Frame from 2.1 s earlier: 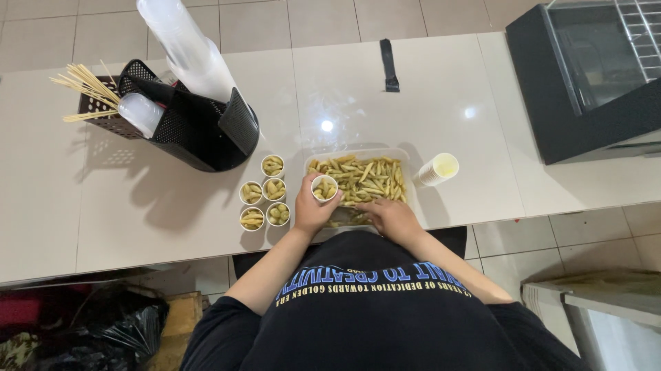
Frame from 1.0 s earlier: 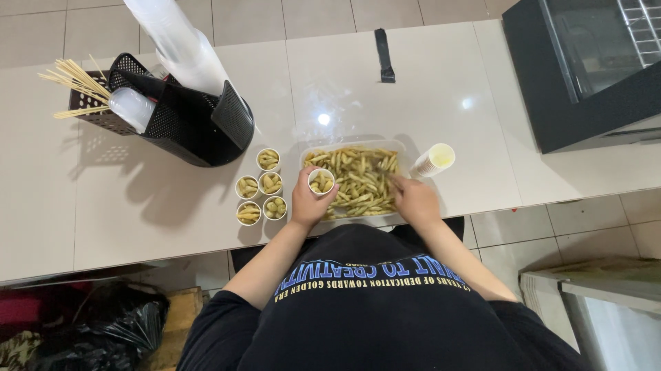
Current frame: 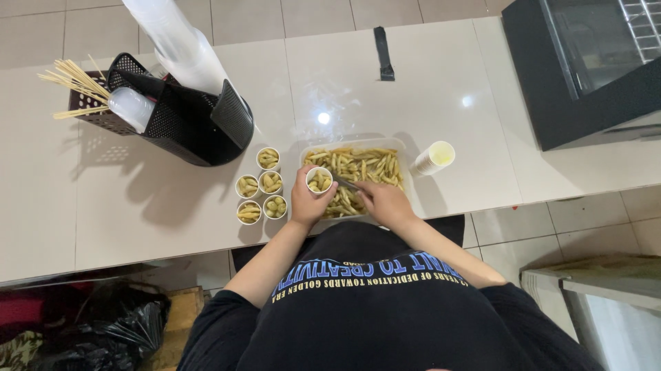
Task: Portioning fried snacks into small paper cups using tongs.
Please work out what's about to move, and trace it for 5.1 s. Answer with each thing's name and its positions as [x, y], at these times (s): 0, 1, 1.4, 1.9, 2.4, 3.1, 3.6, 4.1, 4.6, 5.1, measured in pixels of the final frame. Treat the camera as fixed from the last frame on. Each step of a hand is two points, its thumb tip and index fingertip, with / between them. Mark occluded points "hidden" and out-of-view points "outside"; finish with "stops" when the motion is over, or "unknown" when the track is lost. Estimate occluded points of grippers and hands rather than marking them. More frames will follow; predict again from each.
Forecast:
metal tongs: [347, 184] [384, 168] [380, 169] [357, 178] [378, 180] [384, 209] [349, 201] [378, 174] [400, 162] [358, 194]
right hand: [360, 194]/[357, 184] [395, 176]/[396, 171] [389, 179]/[391, 171] [379, 190]/[374, 177] [388, 194]/[385, 183] [397, 212]/[388, 204] [364, 208]/[354, 200] [395, 188]/[389, 176] [410, 177]/[406, 163] [376, 206]/[366, 196]

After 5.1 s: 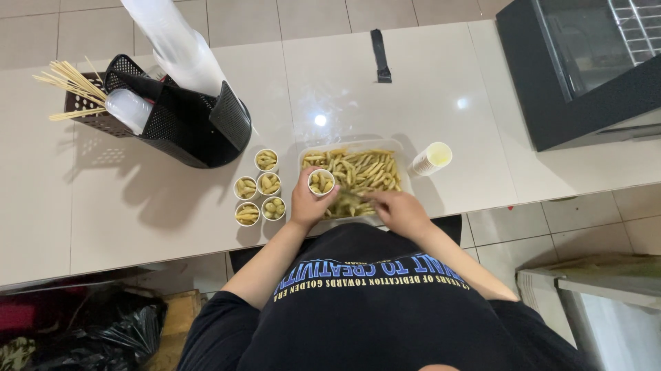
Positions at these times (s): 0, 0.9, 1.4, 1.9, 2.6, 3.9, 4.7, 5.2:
metal tongs: [357, 195] [393, 170] [360, 168] [358, 170] [351, 183] [362, 211] [355, 181] [392, 168]
right hand: [375, 206]/[365, 197] [402, 183]/[401, 173] [376, 175]/[372, 181] [372, 178]/[370, 176] [375, 197]/[368, 184] [376, 214]/[368, 209] [377, 197]/[366, 182] [405, 182]/[403, 170]

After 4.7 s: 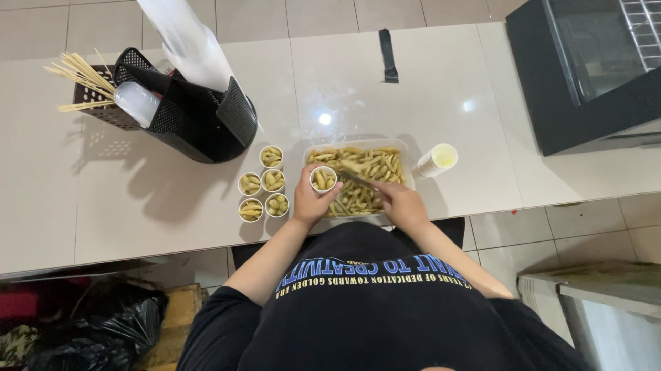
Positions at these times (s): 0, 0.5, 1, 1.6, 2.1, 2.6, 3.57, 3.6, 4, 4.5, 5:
metal tongs: [360, 179] [398, 168] [377, 182] [355, 198] [379, 177] [381, 165] [360, 170] [359, 170] [351, 182] [360, 184] [351, 185]
right hand: [381, 196]/[371, 181] [411, 181]/[408, 169] [385, 195]/[381, 184] [370, 205]/[364, 196] [393, 188]/[390, 178] [398, 174]/[395, 175] [384, 185]/[377, 173] [382, 187]/[376, 174] [376, 197]/[370, 182] [385, 197]/[379, 184] [376, 201]/[368, 186]

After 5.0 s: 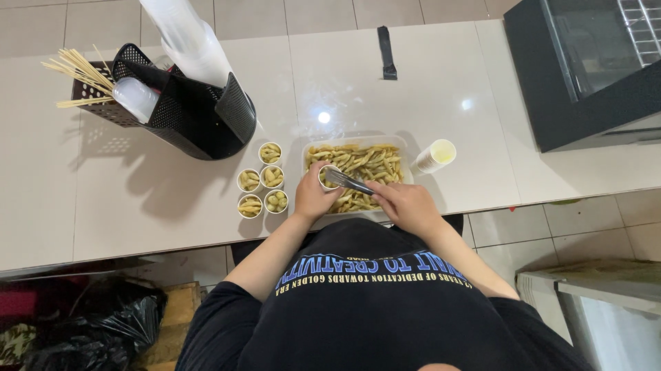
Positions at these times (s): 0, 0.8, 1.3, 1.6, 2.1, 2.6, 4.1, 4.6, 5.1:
metal tongs: [350, 182] [353, 176] [393, 163] [364, 191] [385, 200] [354, 196] [380, 184] [382, 170] [379, 168]
right hand: [375, 198]/[368, 183] [377, 190]/[371, 177] [404, 176]/[405, 168] [381, 196]/[380, 189] [401, 196]/[410, 199] [368, 195]/[374, 199] [393, 194]/[394, 187] [393, 181]/[398, 175] [389, 183]/[395, 174]

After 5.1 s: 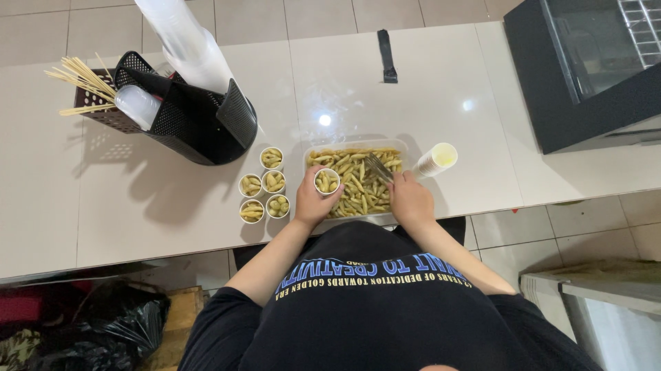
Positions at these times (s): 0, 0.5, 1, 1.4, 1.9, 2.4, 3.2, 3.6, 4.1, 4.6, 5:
metal tongs: [380, 170] [388, 166] [359, 181] [359, 183] [390, 174] [383, 178] [403, 186] stops
paper cup of fried snacks: [326, 182] [327, 182] [327, 182] [326, 183] [326, 183] [325, 182] [313, 180] [297, 179] [298, 150] [288, 137] [285, 136]
left hand: [342, 187]/[324, 168] [342, 187]/[324, 168] [343, 187]/[323, 168] [342, 188]/[323, 169] [343, 188]/[325, 170] [341, 189]/[325, 171] [329, 190]/[313, 164] [312, 186]/[291, 163] [294, 175]/[268, 156] [290, 174]/[267, 159] [289, 173]/[269, 159]
right hand: [390, 185]/[396, 176] [401, 181]/[404, 172] [378, 195]/[376, 184] [380, 196]/[379, 187] [398, 187]/[408, 171] [383, 195]/[387, 178] [322, 193]/[317, 161] [306, 193]/[295, 167] [291, 161]/[296, 135] [282, 144]/[289, 122] [283, 145]/[284, 121]

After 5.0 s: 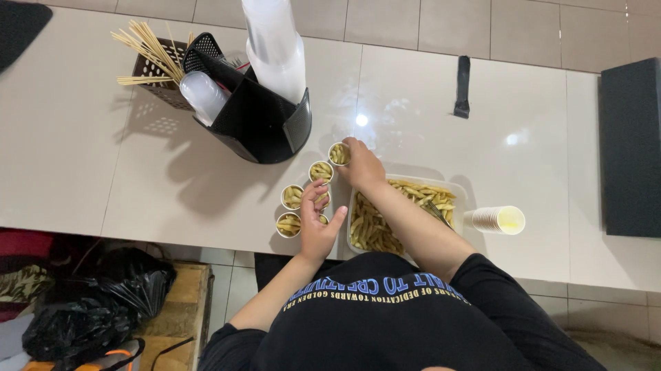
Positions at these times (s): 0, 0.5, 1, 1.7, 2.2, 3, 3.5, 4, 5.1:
stack of paper cups: [496, 220] [496, 220] [496, 220] [496, 220] [492, 219] [509, 245] [500, 246] [502, 251] [508, 216]
empty white paper cup: hidden hidden hidden hidden hidden [537, 245] [529, 240] [508, 240] [480, 240]
left hand: [343, 209]/[325, 188] [346, 211]/[330, 189] [399, 217]/[386, 187] [488, 248]/[482, 212] [503, 256]/[503, 227] [515, 258]/[523, 252] [509, 248]/[512, 245] [517, 262]/[512, 212] [489, 260]/[488, 227]
right hand: [337, 167]/[345, 142] [343, 171]/[356, 132] [412, 211]/[431, 176] [507, 269]/[529, 240] [495, 247]/[530, 233] [519, 264]/[562, 235] [507, 270]/[546, 245] [513, 273]/[548, 251] [507, 231]/[552, 214]

